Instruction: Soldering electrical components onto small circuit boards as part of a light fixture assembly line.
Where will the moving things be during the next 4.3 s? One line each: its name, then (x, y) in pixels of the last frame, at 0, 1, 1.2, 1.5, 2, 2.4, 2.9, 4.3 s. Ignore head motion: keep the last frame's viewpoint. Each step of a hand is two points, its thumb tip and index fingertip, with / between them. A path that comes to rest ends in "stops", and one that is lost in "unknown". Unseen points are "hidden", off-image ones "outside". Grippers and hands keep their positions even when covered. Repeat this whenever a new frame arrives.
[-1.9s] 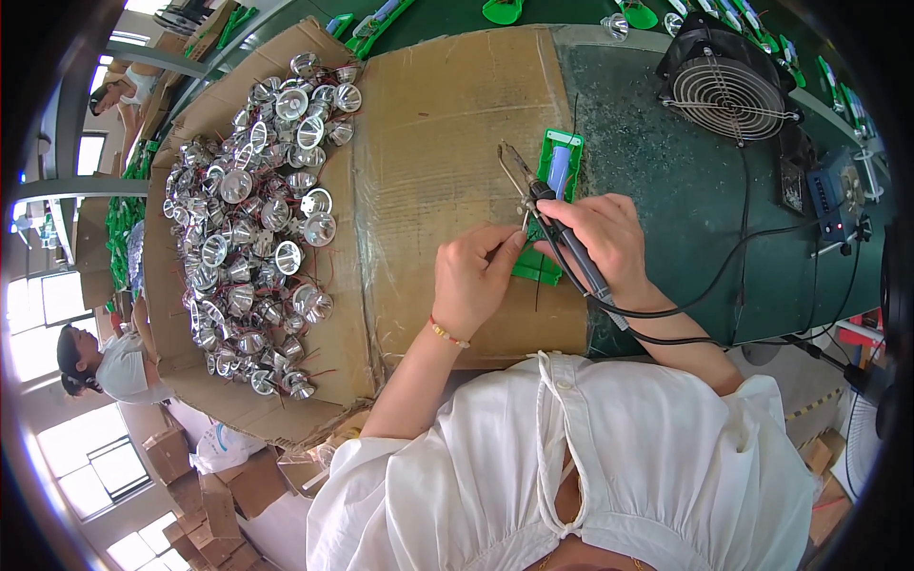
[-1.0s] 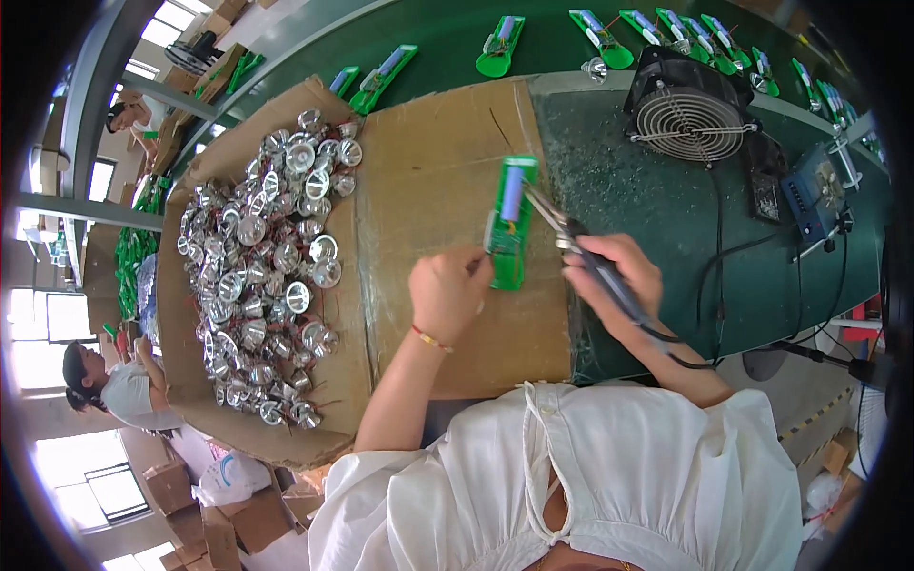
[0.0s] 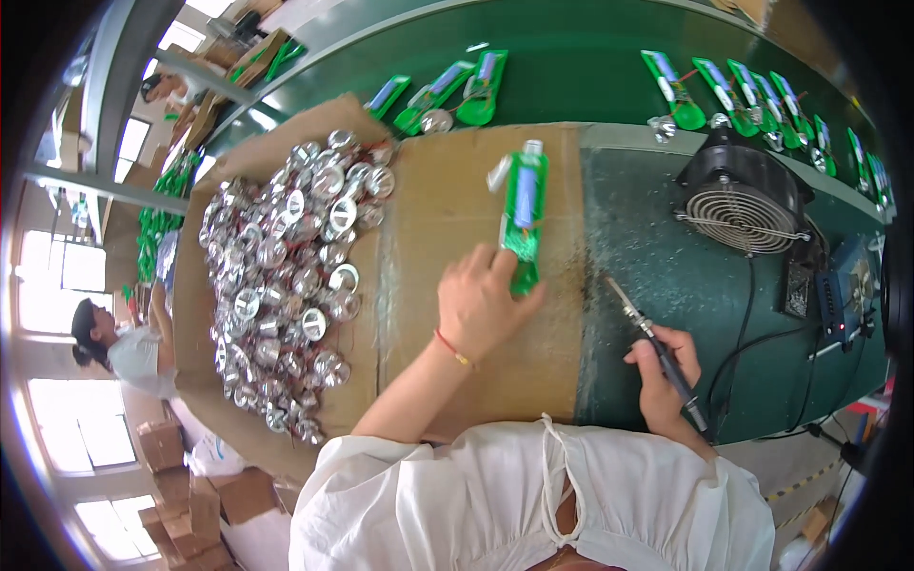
green lamp housing with battery: (523, 217) (489, 363) (523, 317) (528, 318) (528, 318) (528, 318) (518, 316) (544, 320)
small white LED board: (498, 173) (431, 319) (431, 319) (431, 319) (428, 305) (506, 245) (552, 259) (526, 257)
left hand: (536, 280)/(510, 271) (491, 385)/(483, 323) (541, 333)/(515, 286) (439, 310)/(416, 292) (434, 298)/(425, 281) (491, 235)/(490, 228) (536, 248)/(531, 238) (478, 216)/(467, 204)
right hand: (641, 344)/(650, 327) (643, 335)/(650, 319) (643, 337)/(650, 321) (648, 335)/(654, 320) (646, 334)/(651, 319) (644, 337)/(651, 321) (644, 338)/(651, 322) (661, 330)/(666, 316)

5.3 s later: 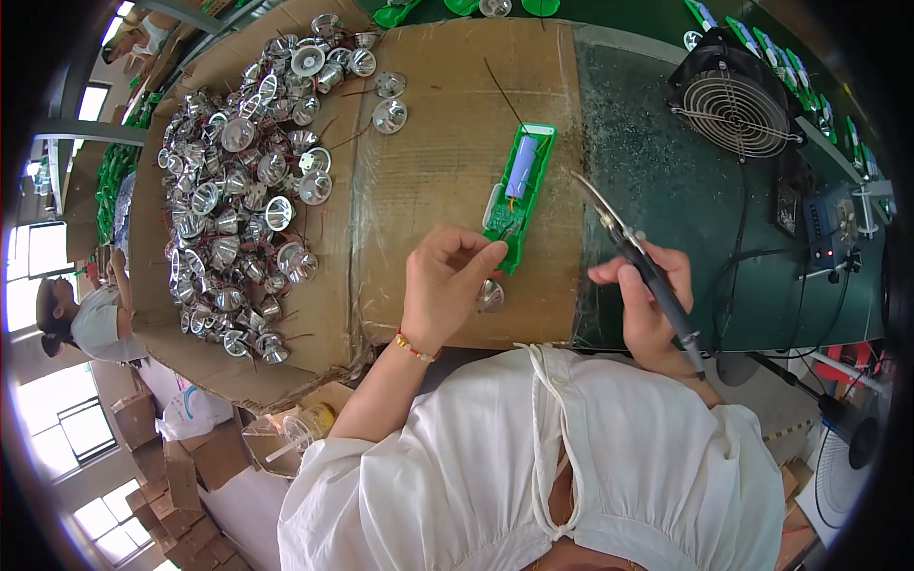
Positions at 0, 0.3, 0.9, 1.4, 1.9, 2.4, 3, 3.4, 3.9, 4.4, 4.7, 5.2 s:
soldering iron: (646, 271) (629, 295) (635, 285) (638, 285) (651, 289) (659, 292) (640, 293) (654, 292) (669, 285) (671, 283) (674, 282) (679, 278)
green lamp housing with battery: (517, 197) (515, 196) (540, 200) (534, 201) (536, 198) (533, 200) (532, 200) (531, 199) (531, 199) (532, 202) (532, 207) (540, 208)
left hand: (495, 242)/(488, 248) (494, 239)/(485, 244) (513, 242)/(504, 246) (521, 239)/(510, 243) (519, 237)/(507, 242) (518, 248)/(512, 241) (524, 242)/(515, 243) (524, 240)/(515, 242) (512, 223)/(504, 225) (506, 228)/(496, 233) (504, 232)/(494, 237) (468, 234)/(461, 219)
right hand: (622, 274)/(634, 247) (604, 295)/(614, 279) (612, 278)/(620, 270) (615, 273)/(623, 263) (628, 279)/(637, 266) (634, 286)/(646, 273) (614, 285)/(625, 276) (636, 284)/(644, 271) (650, 274)/(657, 262) (656, 271)/(662, 260) (658, 271)/(666, 261) (662, 268)/(669, 258)

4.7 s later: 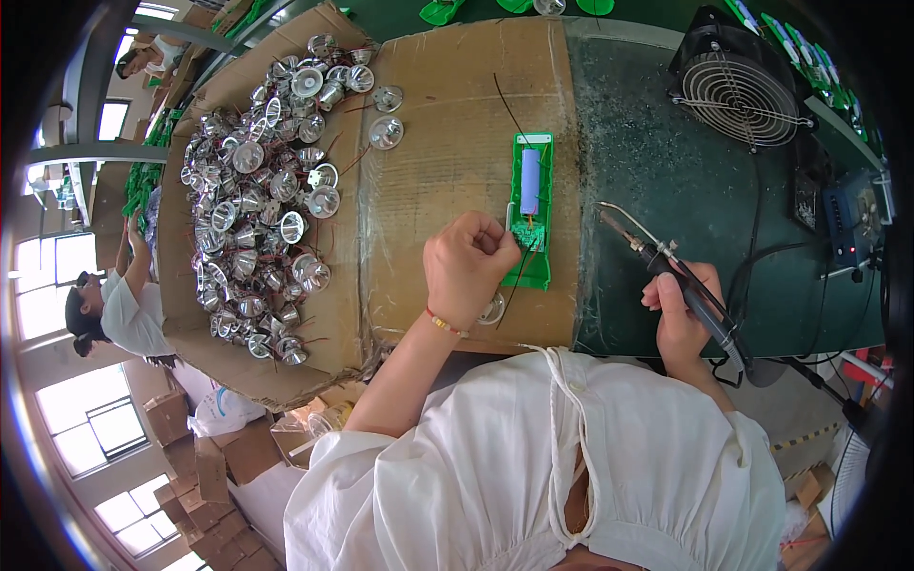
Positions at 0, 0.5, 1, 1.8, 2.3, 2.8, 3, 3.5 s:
soldering iron: (680, 285) (685, 281) (689, 276) (682, 260) (695, 252) (674, 218) (671, 197) (672, 205)
green lamp housing with battery: (531, 211) (540, 211) (548, 207) (547, 207) (324, 19) (165, 226) (162, 236) (167, 203)
small white LED board: (534, 138) (542, 138) (553, 137) (556, 139) hidden hidden hidden hidden
silver reflector cup with wires: (490, 308) (490, 308) hidden hidden (320, 122) (198, 241) (195, 246) (194, 211)
left hand: (505, 237)/(496, 243) (468, 241)/(462, 226) (524, 253)/(511, 258) (533, 251)/(514, 239) (294, 64)/(299, 56) (169, 232)/(165, 242) (167, 244)/(167, 249) (168, 204)/(166, 217)
right hand: (662, 274)/(672, 263) (666, 271)/(675, 260) (676, 267)/(683, 258) (679, 258)/(683, 251) (675, 234)/(676, 230) (657, 204)/(657, 203) (658, 191)/(659, 188) (672, 205)/(675, 193)

